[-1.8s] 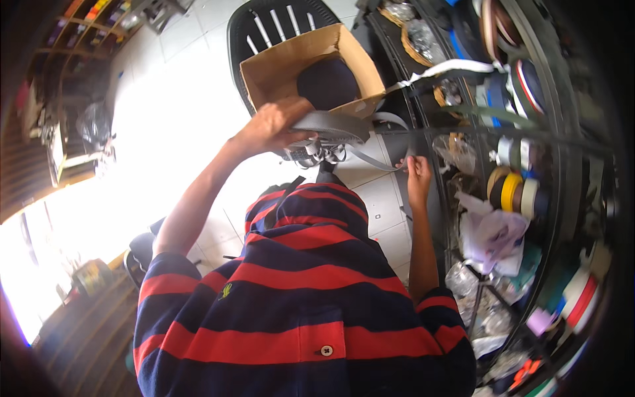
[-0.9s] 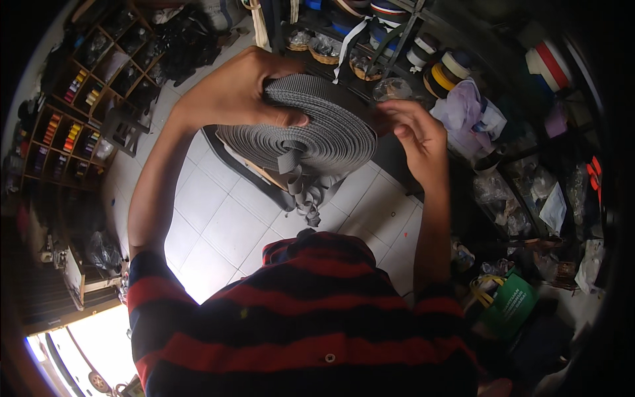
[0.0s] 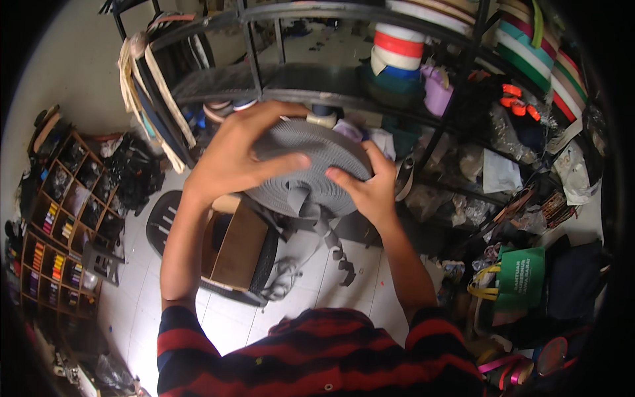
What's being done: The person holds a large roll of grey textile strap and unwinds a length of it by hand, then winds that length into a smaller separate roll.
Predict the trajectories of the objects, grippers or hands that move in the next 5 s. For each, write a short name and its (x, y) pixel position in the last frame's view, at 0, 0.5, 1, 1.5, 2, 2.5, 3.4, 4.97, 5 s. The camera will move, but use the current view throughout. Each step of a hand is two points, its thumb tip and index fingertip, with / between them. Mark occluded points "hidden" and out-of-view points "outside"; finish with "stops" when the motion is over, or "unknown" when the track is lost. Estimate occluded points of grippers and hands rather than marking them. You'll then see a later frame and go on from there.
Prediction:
large roll of grey textile strap: (306, 173) (361, 137) (387, 116) (389, 124) (368, 167) (324, 150) (274, 157) (266, 153) (264, 156)
left hand: (304, 167)/(301, 115) (354, 79)/(343, 94) (340, 67)/(339, 76) (327, 75)/(330, 88) (404, 150)/(384, 128) (291, 98)/(296, 93) (278, 153)/(277, 131) (256, 126)/(262, 105) (265, 139)/(269, 109)
right hand: (327, 171)/(344, 144) (408, 133)/(412, 131) (431, 119)/(445, 107) (422, 146)/(425, 131) (384, 156)/(403, 141) (349, 161)/(370, 147) (279, 164)/(298, 122) (286, 160)/(306, 145) (282, 161)/(302, 145)

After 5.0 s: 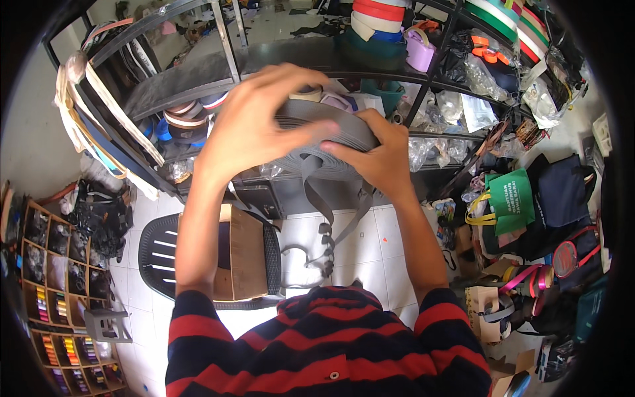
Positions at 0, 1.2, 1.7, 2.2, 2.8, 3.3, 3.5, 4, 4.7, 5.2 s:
large roll of grey textile strap: (317, 143) (234, 131) (215, 164) (218, 197) (277, 186) (315, 164) (346, 166) (406, 127) (450, 120) (470, 127)
left hand: (336, 121)/(322, 84) (209, 84)/(201, 83) (214, 119)/(202, 118) (227, 171)/(213, 154) (269, 202)/(314, 110) (278, 124)/(274, 102) (361, 175)/(363, 128) (365, 72)/(355, 83) (453, 79)/(425, 79) (482, 123)/(472, 94)
right hand: (331, 145)/(349, 122) (288, 174)/(308, 151) (316, 197)/(328, 181) (406, 138)/(409, 149) (294, 164)/(296, 133) (343, 175)/(359, 150) (346, 177)/(365, 147) (433, 148)/(435, 135) (467, 128)/(466, 119) (469, 134)/(477, 126)

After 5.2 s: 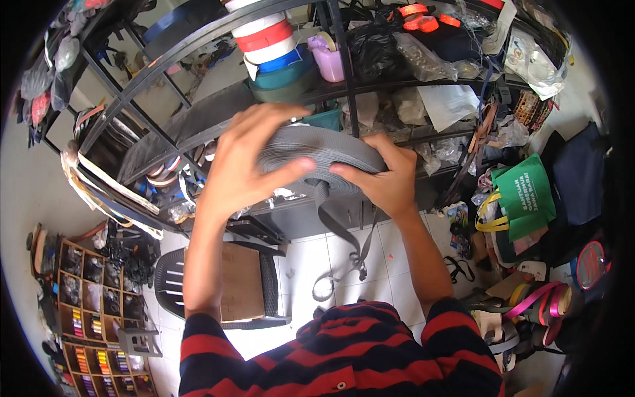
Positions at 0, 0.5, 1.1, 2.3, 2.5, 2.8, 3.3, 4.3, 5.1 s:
large roll of grey textile strap: (317, 162) (335, 144) (340, 169) (343, 171) (333, 187) (330, 185) (339, 156) (328, 161) (325, 168)
left hand: (316, 156)/(301, 117) (273, 105)/(276, 114) (315, 126)/(309, 124) (294, 121)/(282, 65) (357, 175)/(361, 122) (339, 156)/(318, 147) (272, 141)/(287, 134) (269, 140)/(250, 117) (316, 166)/(298, 130)
right hand: (335, 167)/(357, 147) (373, 163)/(384, 141) (382, 184)/(391, 149) (386, 175)/(398, 156) (365, 183)/(382, 158) (365, 173)/(378, 145) (383, 153)/(395, 137) (389, 167)/(376, 158) (328, 204)/(304, 198)

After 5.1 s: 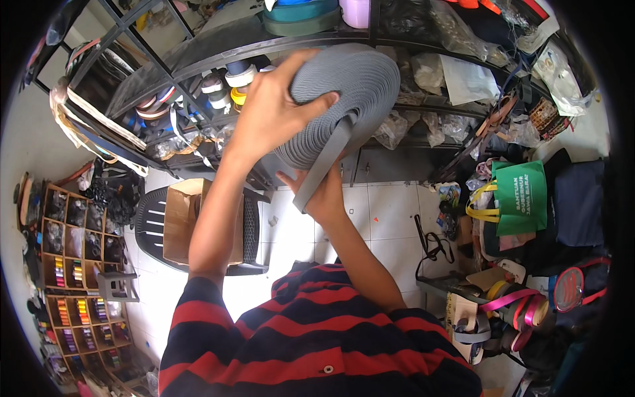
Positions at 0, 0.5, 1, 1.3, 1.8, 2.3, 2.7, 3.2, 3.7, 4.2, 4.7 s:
large roll of grey textile strap: (337, 107) (333, 126) (340, 128) (345, 112) (323, 130) (340, 123) (316, 147) (305, 178) (301, 185) (304, 188) (312, 191)
left hand: (331, 99)/(317, 58) (357, 112)/(352, 72) (333, 115)/(325, 88) (301, 131)/(279, 100) (305, 133)/(240, 98) (285, 195)/(272, 184) (271, 181)/(265, 149) (322, 129)/(303, 102) (330, 147)/(301, 123) (332, 149)/(307, 130) (306, 157)/(302, 127)
right hand: (332, 149)/(305, 139) (312, 161)/(294, 156) (345, 163)/(321, 156) (394, 143)/(396, 131) (366, 133)/(377, 125) (384, 124)/(390, 121) (358, 134)/(367, 132) (339, 159)/(346, 155) (338, 163)/(344, 160) (347, 163)/(353, 160) (363, 156)/(363, 160)

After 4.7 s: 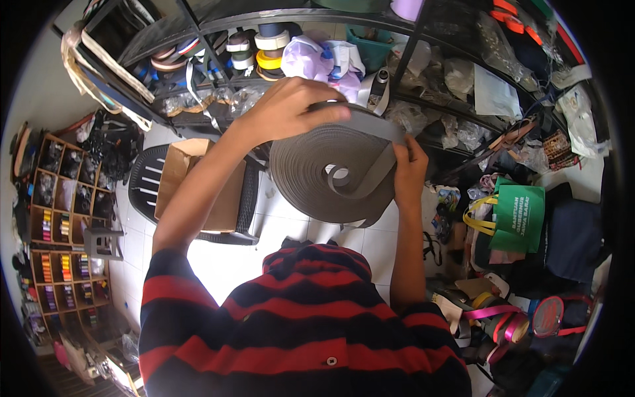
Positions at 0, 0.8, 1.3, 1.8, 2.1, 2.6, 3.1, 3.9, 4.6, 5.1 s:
large roll of grey textile strap: (337, 167) (335, 172) (321, 215) (270, 226) (248, 222) (242, 213) (238, 208) (239, 175) (246, 113) (264, 120)
left hand: (341, 130)/(341, 100) (334, 134)/(349, 114) (265, 222)/(287, 173) (269, 186)/(273, 181) (237, 182)/(243, 182) (207, 184)/(217, 183) (233, 207)/(243, 163) (224, 174)/(226, 125) (225, 120)/(214, 116) (244, 127)/(236, 133)
right hand: (394, 141)/(392, 146) (357, 159)/(380, 146) (336, 187)/(347, 178) (275, 191)/(285, 189) (280, 189)/(294, 192) (281, 209)/(283, 211) (269, 178)/(272, 180) (280, 184)/(298, 178) (236, 180)/(276, 143) (257, 166)/(310, 145)

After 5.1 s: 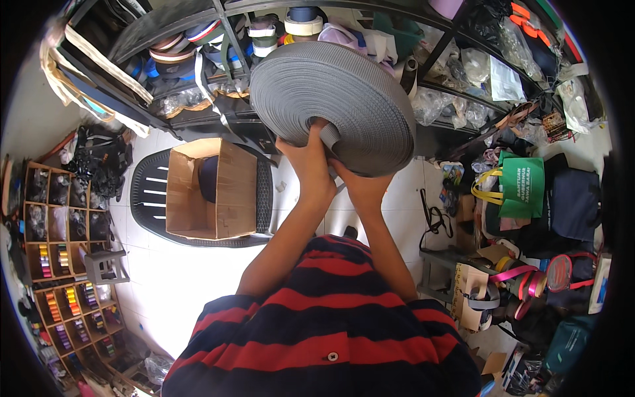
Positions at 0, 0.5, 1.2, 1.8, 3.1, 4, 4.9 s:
large roll of grey textile strap: (331, 111) (347, 112) (334, 124) (324, 95) (350, 110) (373, 94) (366, 73)
left hand: (321, 120)/(289, 126) (333, 134)/(245, 96) (324, 103)/(385, 92) (307, 98)/(258, 42) (323, 112)/(274, 106) (351, 96)/(395, 54) (354, 77)/(284, 43)
right hand: (328, 162)/(381, 137) (349, 165)/(401, 138) (364, 152)/(388, 104) (366, 132)/(382, 118) (372, 132)/(397, 121) (383, 103)/(400, 70) (404, 93)/(437, 73)

